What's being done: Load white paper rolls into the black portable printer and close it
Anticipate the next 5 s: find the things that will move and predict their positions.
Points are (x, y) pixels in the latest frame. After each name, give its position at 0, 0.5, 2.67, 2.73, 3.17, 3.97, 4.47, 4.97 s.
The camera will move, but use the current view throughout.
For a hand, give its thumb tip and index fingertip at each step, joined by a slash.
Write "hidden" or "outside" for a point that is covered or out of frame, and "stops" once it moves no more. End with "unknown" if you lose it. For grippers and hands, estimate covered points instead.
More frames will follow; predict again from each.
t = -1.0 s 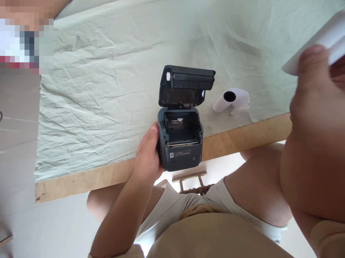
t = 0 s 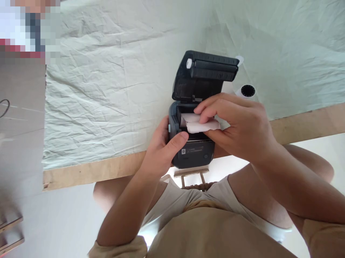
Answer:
white paper roll with narrow core: (195, 120) (194, 129) (194, 124) (194, 123) (196, 125) (289, 69) (294, 70) (294, 70)
white paper roll with wide black core: (244, 93) (244, 93) (244, 93) (244, 93) (244, 93) (244, 93) (244, 93) (236, 98)
left hand: (190, 127)/(187, 118) (187, 125)/(185, 119) (173, 109)/(178, 124) (174, 109)/(179, 124) (171, 115)/(181, 129) (171, 107)/(180, 120) (172, 109)/(181, 122) (173, 109)/(182, 117)
right hand: (205, 118)/(205, 129) (199, 144)/(206, 155) (225, 112)/(243, 125) (222, 112)/(237, 125) (202, 129)/(194, 127) (267, 84)/(285, 62) (229, 106)/(229, 81) (230, 108)/(218, 94)

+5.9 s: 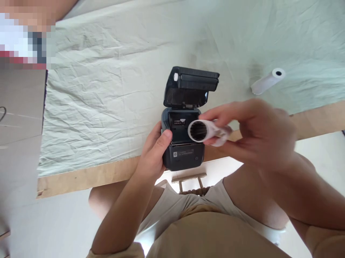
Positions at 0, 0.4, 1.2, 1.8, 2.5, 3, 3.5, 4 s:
white paper roll with wide black core: (204, 131) (185, 129) (187, 134) hidden hidden (181, 128) (184, 125) (244, 84)
left hand: (170, 124)/(178, 126) (171, 124)/(177, 126) (192, 150)/(177, 125) (183, 129)/(178, 119) (160, 115)/(176, 120) (163, 117)/(173, 122) (165, 117)/(176, 128) (166, 119)/(171, 120)
right hand: (201, 132)/(210, 126) (198, 130)/(193, 139) (217, 112)/(205, 80) (188, 130)/(183, 104) (192, 133)/(188, 102) (202, 122)/(203, 104) (190, 126)/(192, 132) (242, 81)/(228, 85)

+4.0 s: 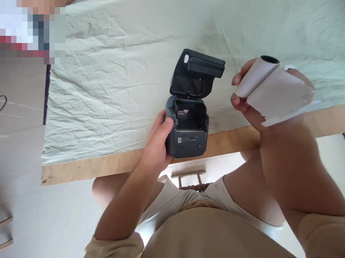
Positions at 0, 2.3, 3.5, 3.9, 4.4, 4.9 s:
black portable printer: (188, 118) (189, 116) (189, 119) (189, 125) (188, 128) (186, 127)
white paper roll with narrow core: hidden hidden (191, 123) (192, 132) (193, 128) (193, 124)
white paper roll with wide black core: (257, 77) hidden (230, 89) stops
left hand: (174, 110)/(177, 112) (187, 114)/(178, 111) (196, 134)/(177, 115) (194, 135)/(173, 106) (189, 120)/(180, 113) (170, 104)/(176, 118)

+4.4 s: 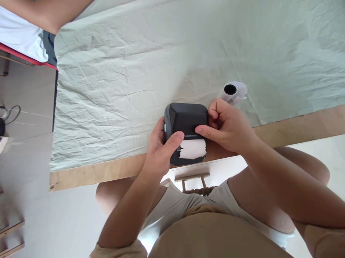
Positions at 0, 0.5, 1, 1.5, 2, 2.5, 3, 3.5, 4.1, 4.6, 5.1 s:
black portable printer: (187, 133) (184, 132) (190, 127) (190, 126) (189, 126) (189, 125) stops
white paper roll with narrow core: (191, 134) (191, 130) (192, 126) (320, 50) (269, 79) stops
white paper roll with wide black core: (227, 93) (227, 93) (227, 93) (227, 93) (227, 93) (226, 93) (223, 104) (224, 100) (226, 99) (194, 115) (186, 128)
left hand: (187, 126)/(179, 118) (167, 111)/(175, 124) (174, 115)/(176, 123) (173, 114)/(176, 123) (167, 112)/(177, 122) (168, 113)/(176, 120) (166, 113)/(176, 120) (165, 114)/(176, 120) (169, 112)/(178, 121) (174, 118)/(179, 122) (176, 119)/(179, 123)
right hand: (190, 130)/(217, 120) (191, 145)/(214, 124) (201, 115)/(202, 121) (305, 57)/(263, 53) (255, 85)/(265, 73) (216, 102)/(220, 86) (218, 112)/(212, 97) (219, 110)/(213, 90) (218, 108)/(212, 89) (200, 118)/(196, 123) (198, 137)/(198, 147)

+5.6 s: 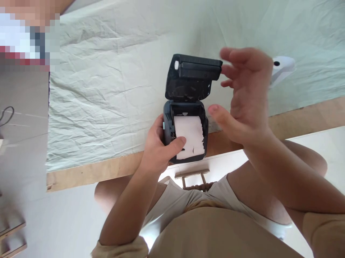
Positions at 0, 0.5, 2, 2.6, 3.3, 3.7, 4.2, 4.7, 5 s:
black portable printer: (185, 122) (187, 130) (188, 122) (183, 118) (184, 118) (185, 118) stops
white paper roll with narrow core: (277, 68) (277, 68) (277, 68) (277, 68) (277, 68) (268, 71) (259, 75) (208, 112) (186, 120)
white paper roll with wide black core: (187, 127) hidden (189, 121) (278, 62) (217, 96) stops
left hand: (194, 141)/(176, 118) (186, 124)/(180, 117) (169, 108)/(175, 127) (158, 106)/(170, 120) (169, 110)/(170, 121) (165, 107)/(173, 119) (164, 108)/(171, 119) (176, 116)/(179, 119) (177, 117)/(179, 117)
right hand: (217, 110)/(224, 70) (191, 132)/(183, 103) (197, 114)/(198, 124) (257, 72)/(242, 55) (218, 106)/(219, 77) (255, 79)/(261, 54) (250, 84)/(250, 65) (197, 117)/(193, 105) (196, 114)/(192, 123)

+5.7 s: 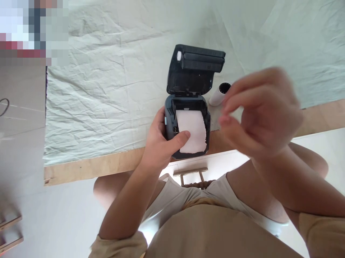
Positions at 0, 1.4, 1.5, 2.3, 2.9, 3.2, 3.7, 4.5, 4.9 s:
black portable printer: (188, 115) (188, 125) (187, 126) (191, 118) stops
white paper roll with narrow core: (190, 122) hidden hidden (195, 117) (315, 35) (272, 69) (265, 68) stops
white paper roll with wide black core: (220, 94) (220, 94) (220, 94) (220, 94) (220, 94) (220, 94) (221, 90) (214, 113) (200, 109)
left hand: (194, 128)/(177, 110) (172, 105)/(181, 112) (166, 105)/(178, 117) (176, 107)/(177, 116) (171, 106)/(175, 117) (173, 105)/(178, 115) (172, 107)/(178, 115) (185, 114)/(183, 113) (187, 118)/(183, 111)
right hand: (214, 117)/(212, 114) (195, 126)/(224, 125) (195, 126)/(224, 125) (207, 101)/(213, 112) (249, 66)/(248, 45) (250, 79)/(257, 67) (209, 102)/(214, 84) (208, 116)/(212, 101) (206, 112)/(202, 117)

